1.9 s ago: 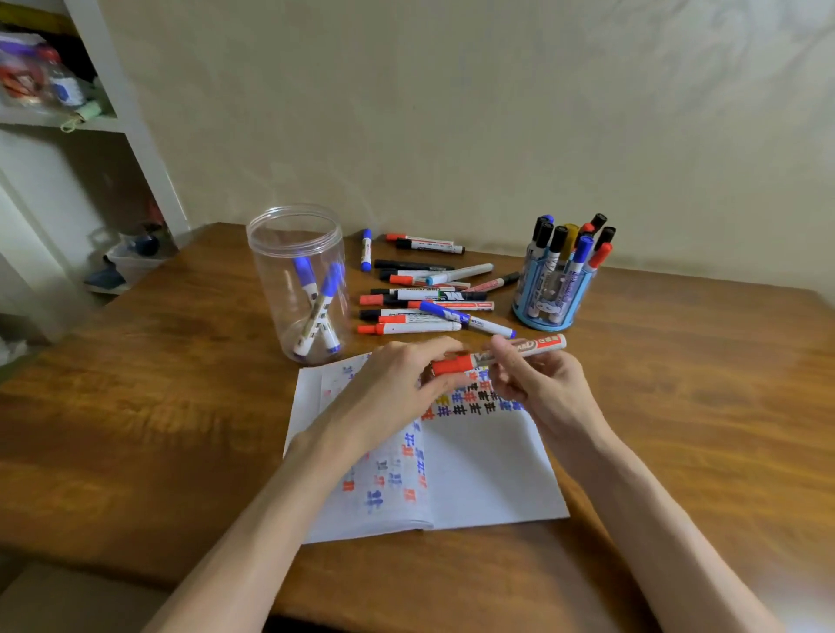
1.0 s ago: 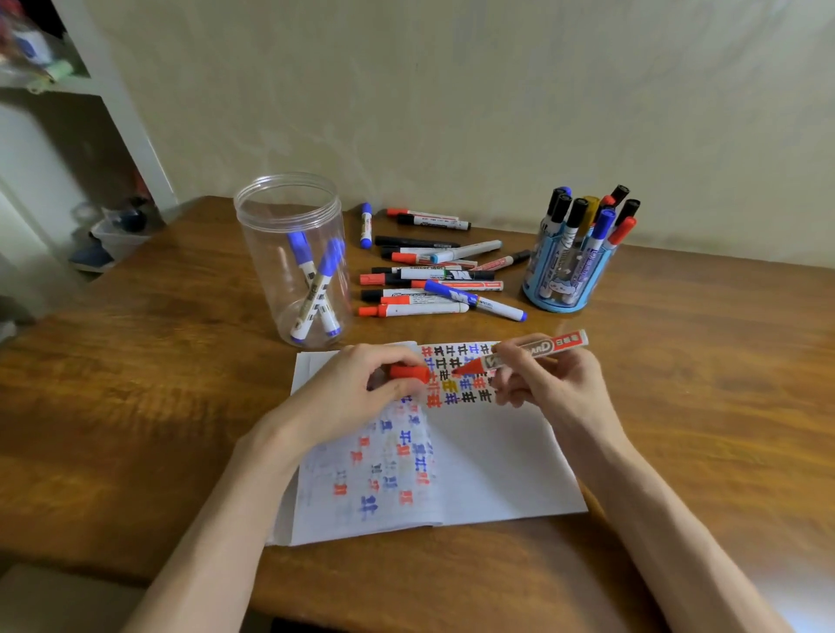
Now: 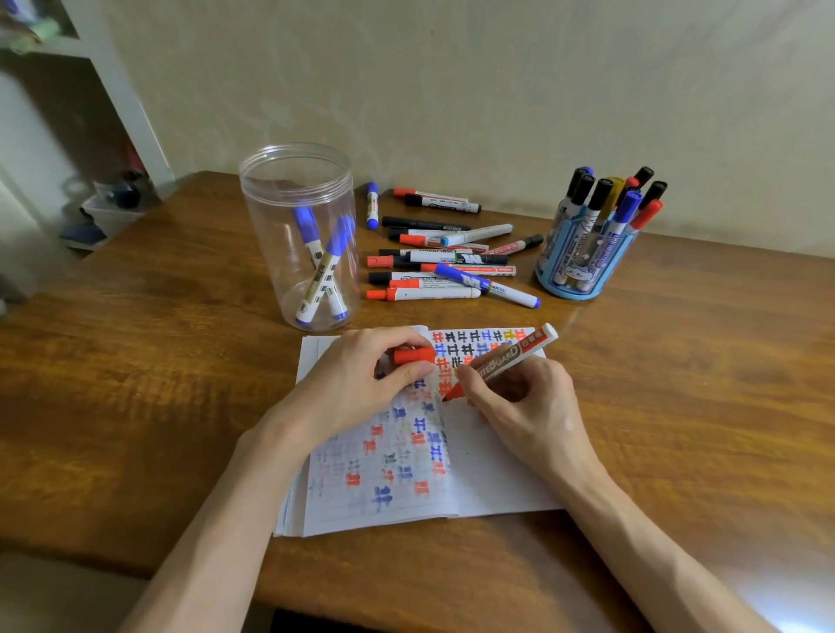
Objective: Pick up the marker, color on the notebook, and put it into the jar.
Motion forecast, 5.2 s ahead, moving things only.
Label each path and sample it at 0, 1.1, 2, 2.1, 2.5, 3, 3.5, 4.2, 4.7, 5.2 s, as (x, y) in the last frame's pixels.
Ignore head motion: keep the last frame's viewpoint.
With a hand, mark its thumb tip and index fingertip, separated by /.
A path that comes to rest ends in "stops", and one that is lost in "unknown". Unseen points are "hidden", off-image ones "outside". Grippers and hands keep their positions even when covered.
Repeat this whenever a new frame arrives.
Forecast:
red marker with red-and-white label: (498, 363) (500, 365) (506, 362) (504, 363) (532, 343) (501, 349) (479, 366) (473, 351) (351, 165) (278, 179)
red marker cap: (414, 356) (413, 355) (413, 355) (413, 355) (422, 351) (429, 356) (423, 355) (425, 332) (328, 94) (268, 118)
left hand: (435, 369)/(442, 343) (434, 367)/(442, 342) (435, 368)/(442, 343) (436, 368)/(442, 342) (434, 361)/(448, 335) (441, 366)/(446, 342) (435, 363)/(448, 339) (442, 341)/(445, 327) (331, 95)/(305, 48) (274, 126)/(263, 88)
right hand: (462, 367)/(467, 384) (463, 367)/(470, 383) (473, 366)/(478, 383) (469, 369)/(472, 384) (498, 343)/(507, 338) (482, 351)/(486, 346) (484, 374)/(474, 360) (480, 357)/(471, 348) (465, 304)/(457, 292) (451, 308)/(445, 294)

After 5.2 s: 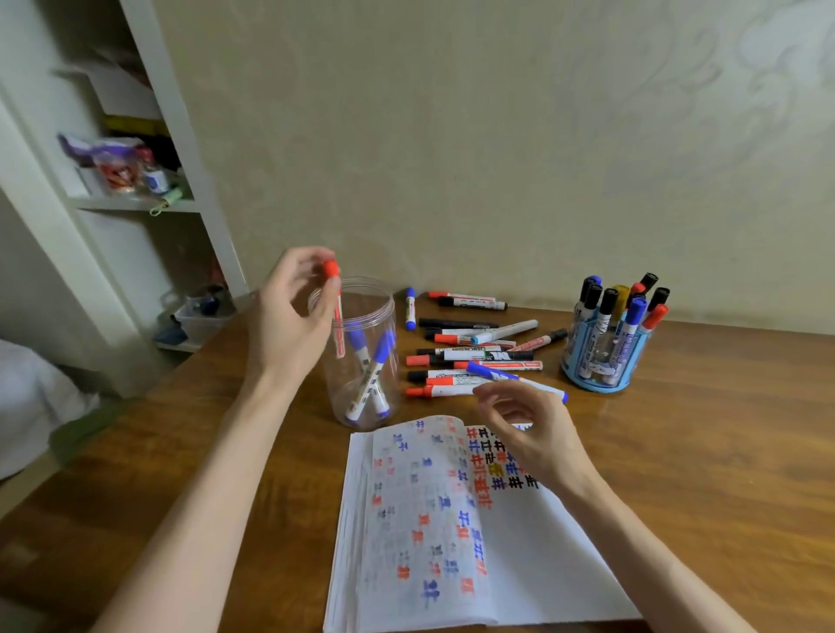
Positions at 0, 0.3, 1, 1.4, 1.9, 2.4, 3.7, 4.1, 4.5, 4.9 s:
red marker with red-and-white label: (337, 311) (357, 372) stops
red marker cap: (331, 269) (366, 363) stops
blue-and-white marker: (517, 381) (505, 378) (508, 371) (530, 419) (557, 432) (572, 438) (559, 450) (562, 445) (553, 453) (557, 451)
blue marker cap: (480, 371) (478, 370) (483, 348) (478, 432) (487, 446) (456, 422) (461, 440) stops
left hand: (336, 276)/(330, 252) (334, 294)/(335, 277) (482, 401)/(484, 374) (500, 436)/(499, 416) (498, 449)/(506, 452) (471, 428)/(478, 417) (473, 448)/(478, 431) stops
right hand: (480, 407)/(475, 394) (497, 406)/(489, 389) (535, 394)/(538, 391) (548, 408)/(544, 427) (535, 425)/(529, 442) (527, 448)/(526, 458) (513, 465)/(520, 475) (515, 465)/(526, 477) (505, 470)/(513, 479) (509, 466)/(516, 474)

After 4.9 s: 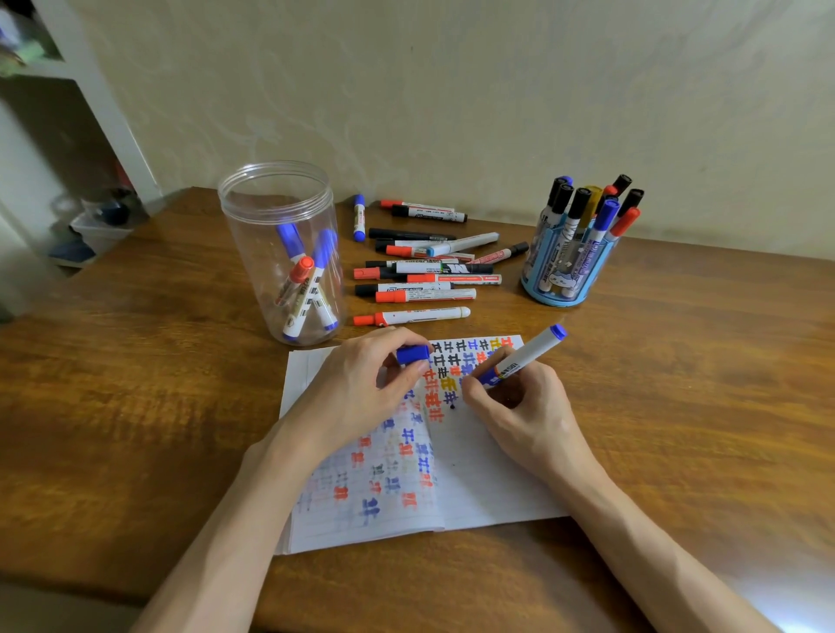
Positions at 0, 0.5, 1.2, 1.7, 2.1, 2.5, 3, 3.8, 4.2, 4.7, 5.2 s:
blue-and-white marker: (514, 363) (515, 358) (527, 345) (487, 356) (488, 364) (473, 356) (262, 384) hidden hidden hidden hidden
blue marker cap: (412, 354) (420, 352) (429, 357) (416, 344) (428, 352) (418, 336) (212, 337) hidden hidden hidden hidden
white retractable marker with red button: (412, 316) (412, 316) (412, 316) (412, 316) (412, 316) (412, 316) (412, 316) (412, 316) (412, 316) (412, 316) (437, 305)
left hand: (425, 363)/(432, 342) (425, 363)/(439, 331) (431, 368)/(440, 345) (419, 352)/(428, 331) (432, 357)/(438, 336) (425, 341)/(428, 328) (247, 353)/(233, 308) outside (293, 416)/(297, 394) (409, 314)/(414, 286) (428, 302)/(422, 277)
right hand: (463, 379)/(471, 386) (467, 381)/(476, 392) (483, 352)/(486, 347) (491, 349)/(476, 347) (495, 370)/(490, 363) (477, 365)/(472, 354) (333, 397)/(319, 373) (157, 472)/(136, 462) (424, 360)/(403, 350) (486, 352)/(475, 337) (490, 348)/(482, 329)

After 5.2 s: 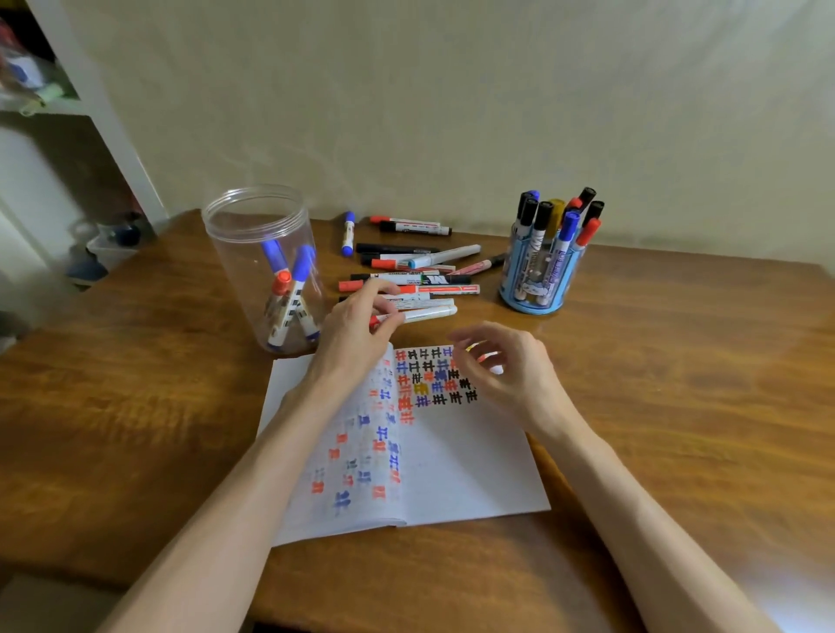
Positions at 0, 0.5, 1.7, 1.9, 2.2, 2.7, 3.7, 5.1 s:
white retractable marker with red button: (412, 315) (437, 299) (462, 342) (463, 332) (475, 322) (485, 360) (473, 370) (483, 366)
left hand: (402, 311)/(397, 288) (451, 301)/(421, 250) (454, 340)/(460, 350) (450, 335)/(456, 344) (424, 329)/(434, 341) (404, 342)/(412, 345) stops
right hand: (458, 353)/(451, 336) (461, 326)/(462, 307) (471, 324)/(491, 284) (471, 320)/(492, 280) (462, 325)/(455, 342) (443, 375)/(444, 387) (431, 385)/(436, 394) (444, 378)/(447, 391)

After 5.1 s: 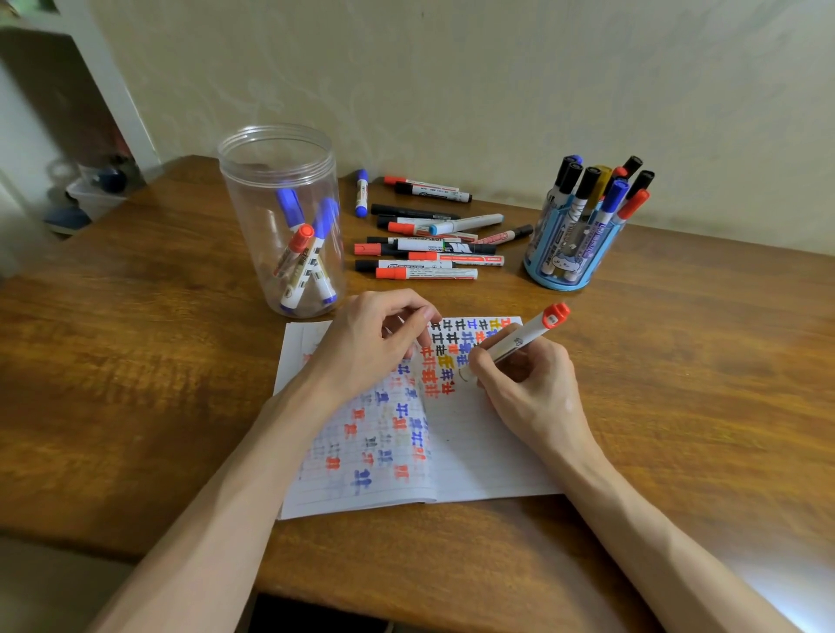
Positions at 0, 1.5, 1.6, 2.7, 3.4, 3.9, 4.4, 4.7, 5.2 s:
white retractable marker with red button: (514, 341) (506, 323) (504, 327) (326, 145) (257, 170) (282, 253) stops
red marker with white barrel: (427, 273) (427, 273) (427, 273) (427, 273) (427, 273) (427, 273) (427, 273) (427, 273) (472, 280)
red marker cap: (390, 273) (390, 273) (390, 273) (390, 273) (390, 273) (390, 273) (390, 273) (401, 279) (423, 291)
left hand: (430, 310)/(437, 314) (432, 313)/(439, 318) (432, 314)/(439, 319) (331, 120)/(279, 14) (250, 129)/(219, 61) (243, 141)/(242, 111) (406, 259)/(418, 233) (417, 281)/(419, 245) (445, 285)/(453, 258)
right hand: (475, 351)/(478, 365) (481, 332)/(533, 272) (480, 334)/(529, 275) (439, 338)/(453, 264) (426, 325)/(425, 272) (441, 323)/(435, 283) (455, 322)/(445, 294) (475, 316)/(466, 296) (474, 292)/(467, 296)

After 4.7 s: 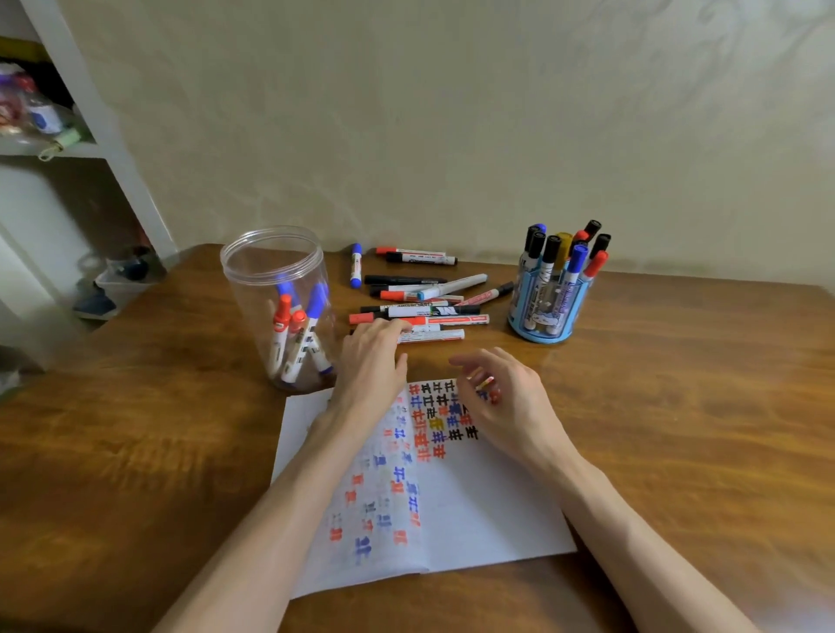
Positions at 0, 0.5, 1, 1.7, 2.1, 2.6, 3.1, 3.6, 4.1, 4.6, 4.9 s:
red marker with white barrel: (419, 337) (455, 344) (480, 364) (513, 379) (500, 403) stops
red marker cap: (392, 347) (410, 358) (436, 377) (400, 377) (405, 390) stops
left hand: (407, 347)/(407, 313) (431, 351)/(436, 326) (434, 379)/(436, 380) (408, 381)/(413, 366) (418, 396)/(419, 375) stops
right hand: (461, 378)/(451, 359) (455, 358)/(451, 360) (457, 352)/(456, 387) (470, 387)/(478, 393) (460, 412)/(461, 417) (461, 416)/(467, 427) (459, 419)/(460, 422) (461, 415)/(464, 423) (464, 413)/(466, 420) (468, 415)/(472, 424) (461, 425)/(467, 433)

